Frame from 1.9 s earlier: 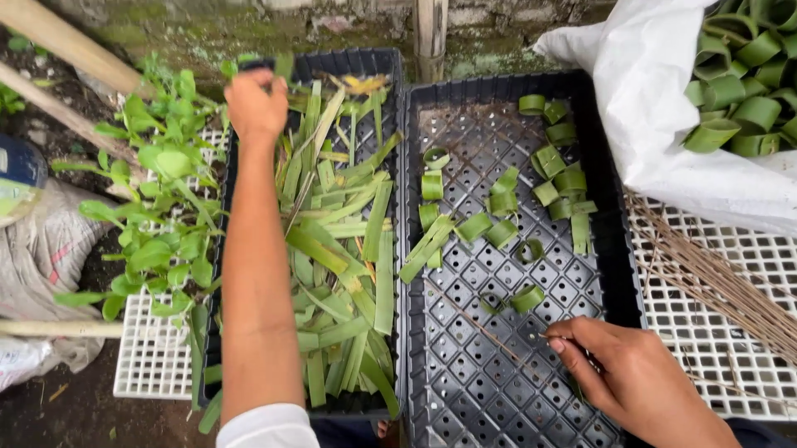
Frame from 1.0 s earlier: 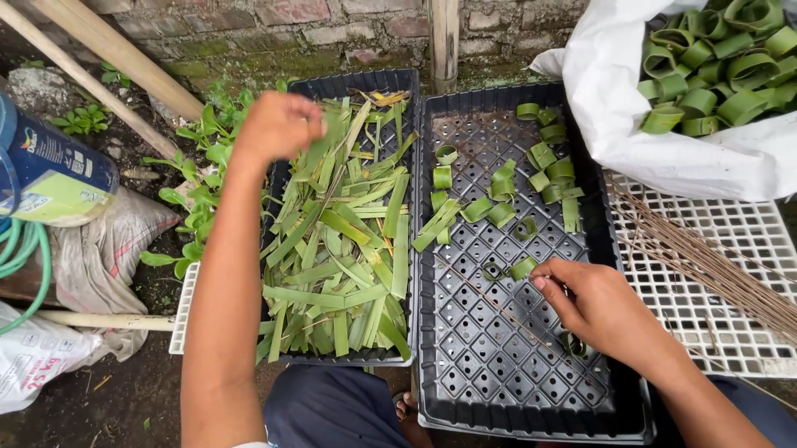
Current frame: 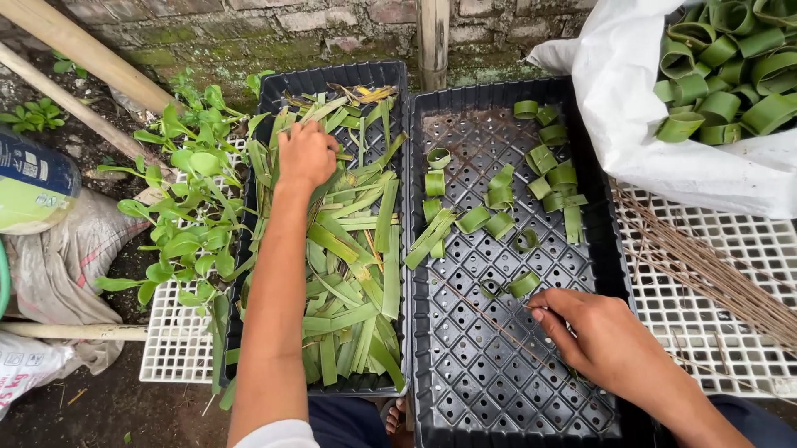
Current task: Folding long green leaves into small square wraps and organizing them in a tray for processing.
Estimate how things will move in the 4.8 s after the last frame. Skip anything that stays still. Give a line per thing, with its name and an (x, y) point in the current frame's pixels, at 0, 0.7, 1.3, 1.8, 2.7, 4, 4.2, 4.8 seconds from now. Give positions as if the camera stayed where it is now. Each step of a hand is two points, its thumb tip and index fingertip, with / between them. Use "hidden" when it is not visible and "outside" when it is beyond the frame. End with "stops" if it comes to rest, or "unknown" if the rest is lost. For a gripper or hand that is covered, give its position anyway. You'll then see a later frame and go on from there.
green leaf strip: hidden hidden (341, 112) (539, 337) (497, 330) (545, 357) (551, 359) (552, 370)
thin brown stick: (538, 309) (540, 314) (568, 309) hidden hidden hidden hidden (583, 342)
left hand: (326, 152)/(333, 152) (343, 160)/(334, 163) (350, 123)/(353, 114) (511, 313)/(529, 265) (483, 290)/(483, 280) (522, 347)/(549, 359) (540, 365)/(566, 384) (542, 387)/(575, 409)
right hand: (543, 318)/(539, 314) (544, 324)/(539, 318) (563, 334)/(562, 326) (550, 354)/(541, 365) (531, 373)/(515, 381) (534, 332)/(551, 356) (540, 337)/(544, 348) (570, 351)/(551, 360)

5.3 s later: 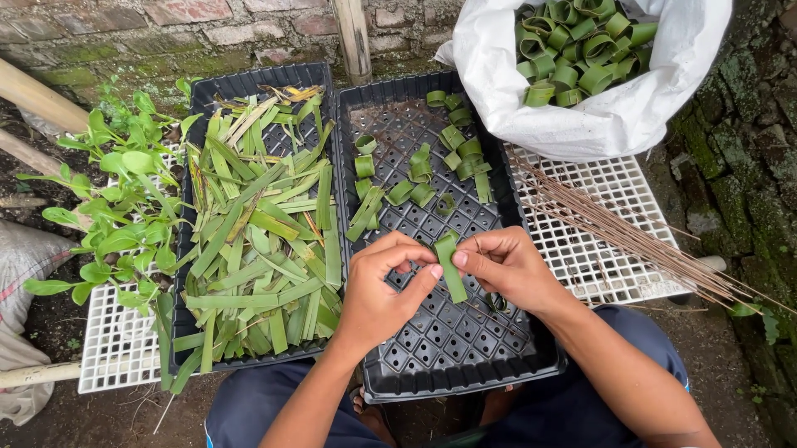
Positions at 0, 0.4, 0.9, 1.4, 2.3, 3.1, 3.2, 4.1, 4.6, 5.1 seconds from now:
green leaf strip: (450, 266) (448, 267) (418, 238) (453, 206) (424, 262) (416, 253) (417, 253) (421, 268) (428, 254) (431, 249)
thin brown stick: hidden hidden hidden hidden hidden hidden hidden (517, 273) (547, 295) (586, 304)
left hand: (440, 267)/(436, 267) (436, 265)/(440, 266) (409, 246)/(414, 243) (445, 265)/(417, 241) (408, 247)/(405, 253) (402, 238)/(406, 234) (403, 237)/(410, 230) (406, 239)/(406, 232) (410, 238)/(418, 229) (407, 235)/(415, 228)
right hand: (456, 255)/(457, 274) (454, 258)/(457, 276) (448, 267)/(451, 282) (460, 262)/(442, 243) (434, 277)/(431, 288) (430, 283)/(425, 286) (428, 282)/(426, 285) (432, 281)/(419, 282) (431, 272)/(431, 283) (444, 255)/(438, 268)

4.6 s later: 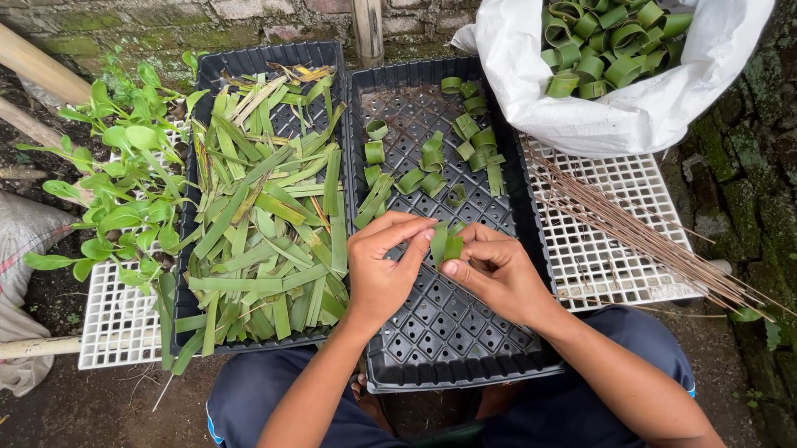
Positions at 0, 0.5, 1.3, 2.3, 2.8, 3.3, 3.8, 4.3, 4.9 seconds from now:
green leaf strip: (445, 244) (448, 239) (458, 245) (464, 249) (462, 248) (461, 248) (459, 247) (462, 241) (464, 241)
thin brown stick: (567, 292) (609, 303) hidden hidden hidden hidden hidden (620, 305) (634, 305)
left hand: (427, 227)/(437, 218) (424, 223)/(433, 217) (435, 236)/(457, 242) (447, 249)/(452, 259) (454, 247)/(452, 258) (454, 247)/(454, 258) (448, 245)/(457, 250) (447, 245)/(456, 236) (454, 247)/(459, 253)
right hand: (446, 263)/(445, 274) (461, 246)/(454, 259) (457, 239)/(468, 262) (477, 258)/(462, 254) (474, 257)/(460, 241) (473, 254)/(458, 243) (469, 254)/(466, 241) (462, 253)/(464, 251) (467, 252)/(470, 254)

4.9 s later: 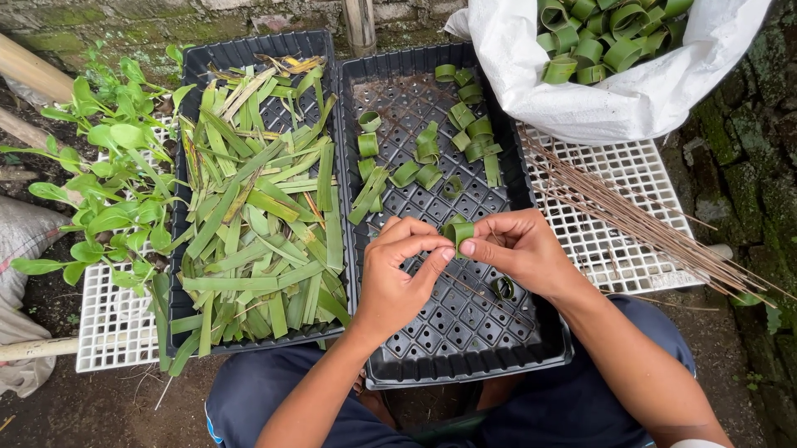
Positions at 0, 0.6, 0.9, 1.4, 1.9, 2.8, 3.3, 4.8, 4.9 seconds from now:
green leaf strip: (460, 235) (456, 230) (455, 228) (454, 232) (439, 231) (447, 240) (449, 238) stops
thin brown stick: (635, 297) (635, 298) (637, 300) (632, 296) (465, 253) (459, 253) (457, 251) hidden hidden
left hand: (449, 242)/(454, 248) (450, 242)/(455, 246) (450, 243)/(455, 245) (454, 246)/(457, 236) (438, 239)/(444, 231) (443, 244)/(458, 238) (442, 241)/(458, 240) (442, 249)/(449, 239) (444, 250)/(451, 240)

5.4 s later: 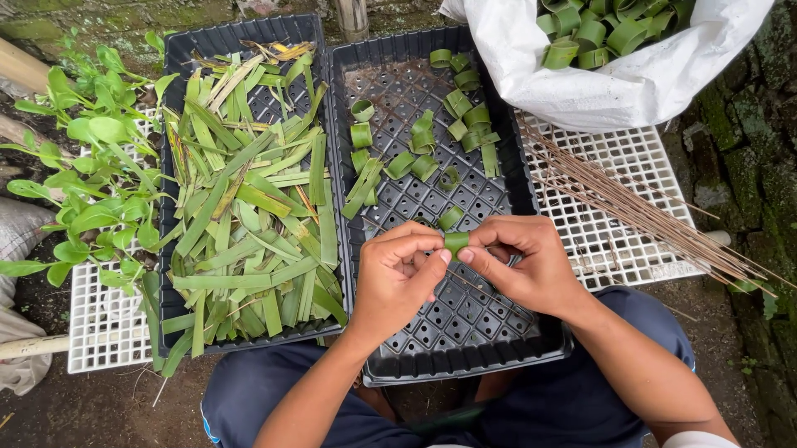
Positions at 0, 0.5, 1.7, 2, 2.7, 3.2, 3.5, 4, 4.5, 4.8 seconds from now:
green leaf strip: (456, 243) (456, 243) (447, 238) (447, 238) (419, 222) (402, 205) stops
green leaf strip: hidden hidden hidden hidden hidden hidden hidden (219, 73) (208, 167) hidden
left hand: (446, 250)/(452, 245) (444, 248)/(452, 243) (446, 250)/(449, 244) (442, 246)/(449, 245) (409, 234)/(411, 203) (292, 183)/(295, 163) (260, 133)/(271, 115) (236, 91)/(233, 95) (189, 144)/(167, 132) (272, 139)/(287, 124)
right hand: (463, 251)/(468, 261) (461, 249)/(459, 257) (469, 243)/(458, 245) (468, 244)/(460, 244) (482, 225)/(475, 213) (486, 227)/(481, 210) (474, 234)/(467, 226) (474, 235)/(471, 230) (477, 234)/(473, 230) (477, 229)/(474, 228)

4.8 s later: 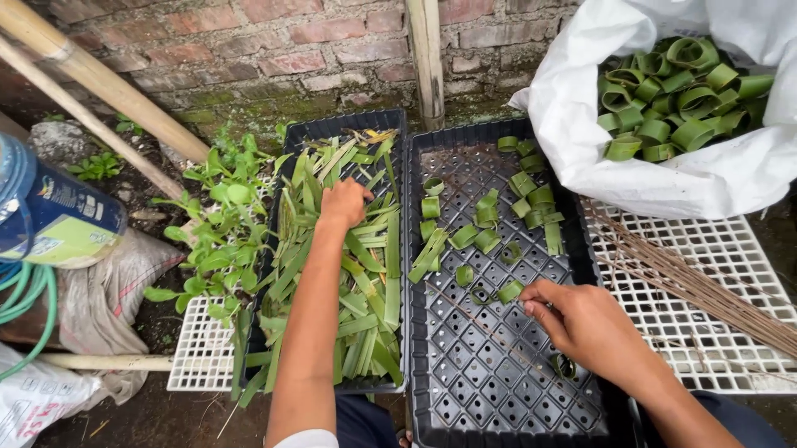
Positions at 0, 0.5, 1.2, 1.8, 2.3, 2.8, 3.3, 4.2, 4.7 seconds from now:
green leaf strip: hidden hidden hidden (370, 205) (358, 227) hidden hidden hidden hidden
green leaf strip: hidden hidden hidden hidden hidden hidden (361, 189) (339, 211) hidden
left hand: (356, 210)/(370, 199) (312, 157)/(314, 154) (309, 206)/(307, 191) (365, 201)/(365, 194) (351, 218)/(353, 211) (355, 213)/(360, 209) (355, 204)/(356, 200) (333, 220)/(332, 213) (356, 220)/(356, 209)

